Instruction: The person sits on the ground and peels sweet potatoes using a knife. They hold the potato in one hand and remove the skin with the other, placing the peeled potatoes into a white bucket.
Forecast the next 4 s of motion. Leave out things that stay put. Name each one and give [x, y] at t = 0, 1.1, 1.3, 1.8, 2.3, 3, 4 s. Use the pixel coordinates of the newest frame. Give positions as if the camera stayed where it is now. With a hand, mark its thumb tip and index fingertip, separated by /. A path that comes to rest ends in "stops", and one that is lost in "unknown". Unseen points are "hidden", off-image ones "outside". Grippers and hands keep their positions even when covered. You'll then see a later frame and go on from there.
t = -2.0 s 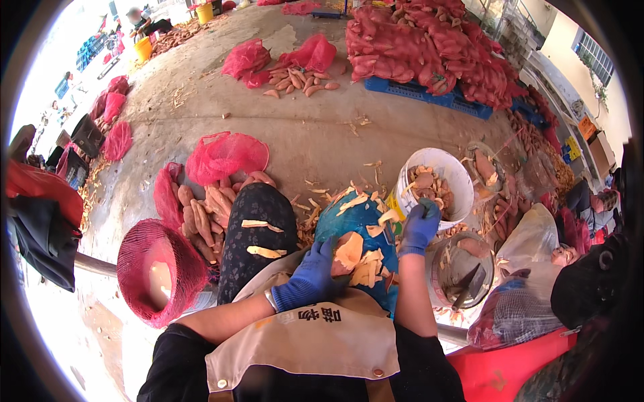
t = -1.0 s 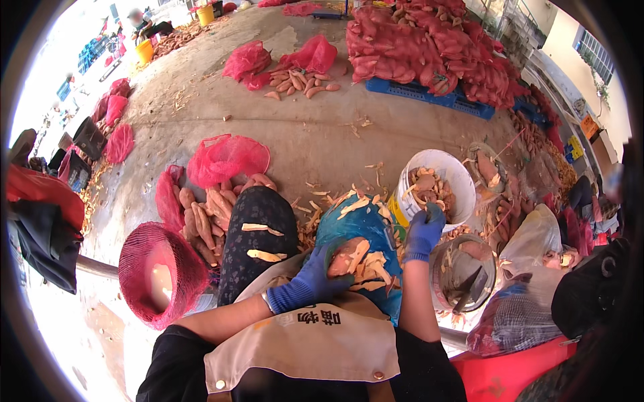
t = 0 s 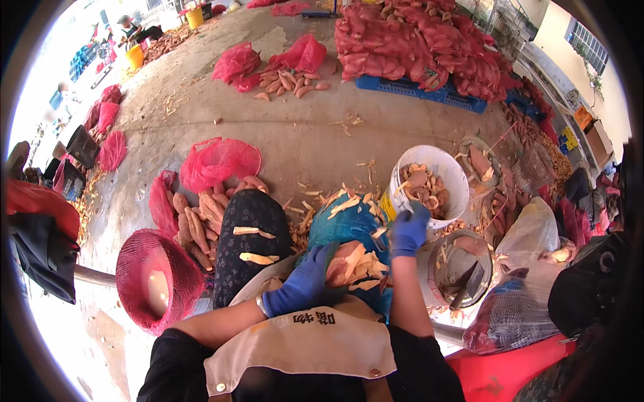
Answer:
metal peeling knife: [386, 237] [397, 239] [363, 255] [398, 252] [365, 258] [374, 248] [389, 239]
left hand: [341, 291]/[342, 248] [346, 288]/[333, 248] [351, 279]/[338, 255] [341, 279]/[343, 238] [350, 283]/[345, 242] [346, 285]/[337, 244] [339, 284]/[329, 239]
right hand: [408, 210]/[412, 202] [416, 210]/[422, 204] [370, 217]/[372, 204] [410, 223]/[417, 215] [385, 214]/[391, 200] [385, 212]/[390, 200] [412, 208]/[416, 198]

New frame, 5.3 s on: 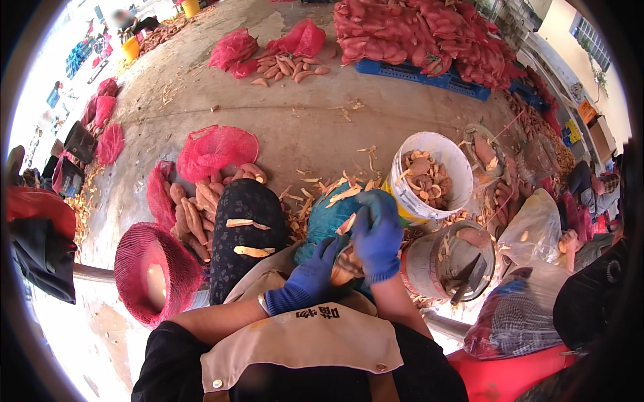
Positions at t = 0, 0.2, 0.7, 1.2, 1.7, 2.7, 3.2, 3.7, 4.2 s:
metal peeling knife: [355, 256] [390, 235] [365, 248] [395, 232] [367, 247] [371, 243] [378, 239] [386, 234] [362, 247]
left hand: [343, 278]/[338, 240] [342, 277]/[337, 235] [348, 282]/[342, 239] [345, 284]/[330, 232] [343, 281]/[335, 237] [344, 287]/[339, 237] [337, 279]/[327, 230] [338, 282]/[332, 233] [348, 278]/[340, 232]
right hand: [374, 204]/[377, 193] [405, 199]/[407, 193] [372, 213]/[372, 205] [411, 204]/[417, 198] [377, 210]/[384, 193] [392, 206]/[392, 199] [359, 213]/[361, 199] [407, 194]/[413, 185] [373, 210]/[373, 197]

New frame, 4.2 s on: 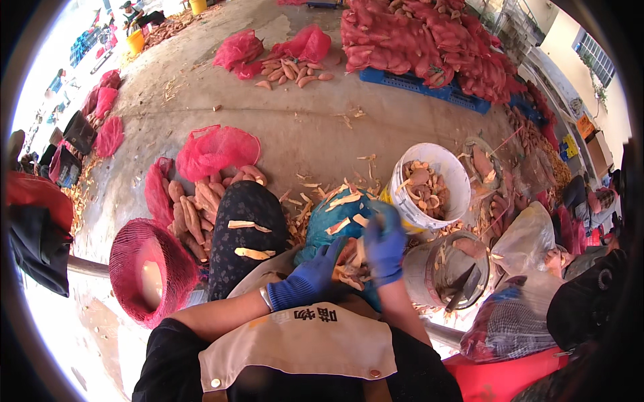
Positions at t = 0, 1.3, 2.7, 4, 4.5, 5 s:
metal peeling knife: [362, 253] [387, 235] [396, 238] [368, 257] [395, 248] [385, 242]
left hand: [346, 283]/[340, 238] [332, 286]/[333, 240] [336, 284]/[337, 249] [338, 294]/[346, 250] [346, 284]/[347, 243] [344, 288]/[344, 243]
right hand: [374, 218]/[375, 206] [406, 206]/[411, 196] [411, 213]/[420, 204] [378, 225]/[381, 220] [404, 223]/[409, 217] [390, 217]/[395, 208]

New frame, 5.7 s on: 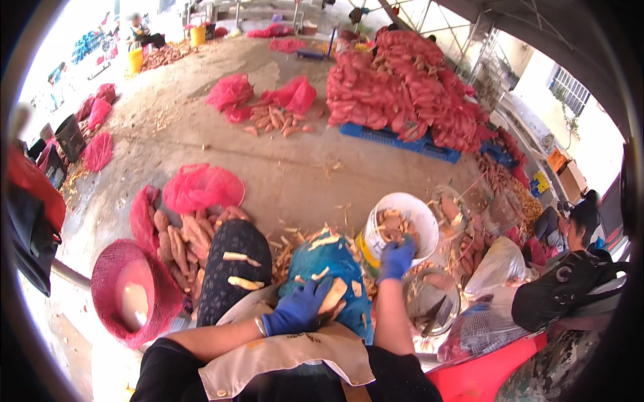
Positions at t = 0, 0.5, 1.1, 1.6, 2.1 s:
metal peeling knife: [376, 271] [354, 288] [354, 290] [366, 280] [361, 273]
left hand: [328, 312]/[327, 279] [328, 315]/[326, 277] [329, 318]/[325, 278] [330, 312]/[338, 295] [322, 317]/[331, 281]
right hand: [395, 242]/[406, 234] [365, 256]/[370, 246] [365, 258]/[368, 253] [383, 249]/[387, 245] [374, 243]/[376, 239]

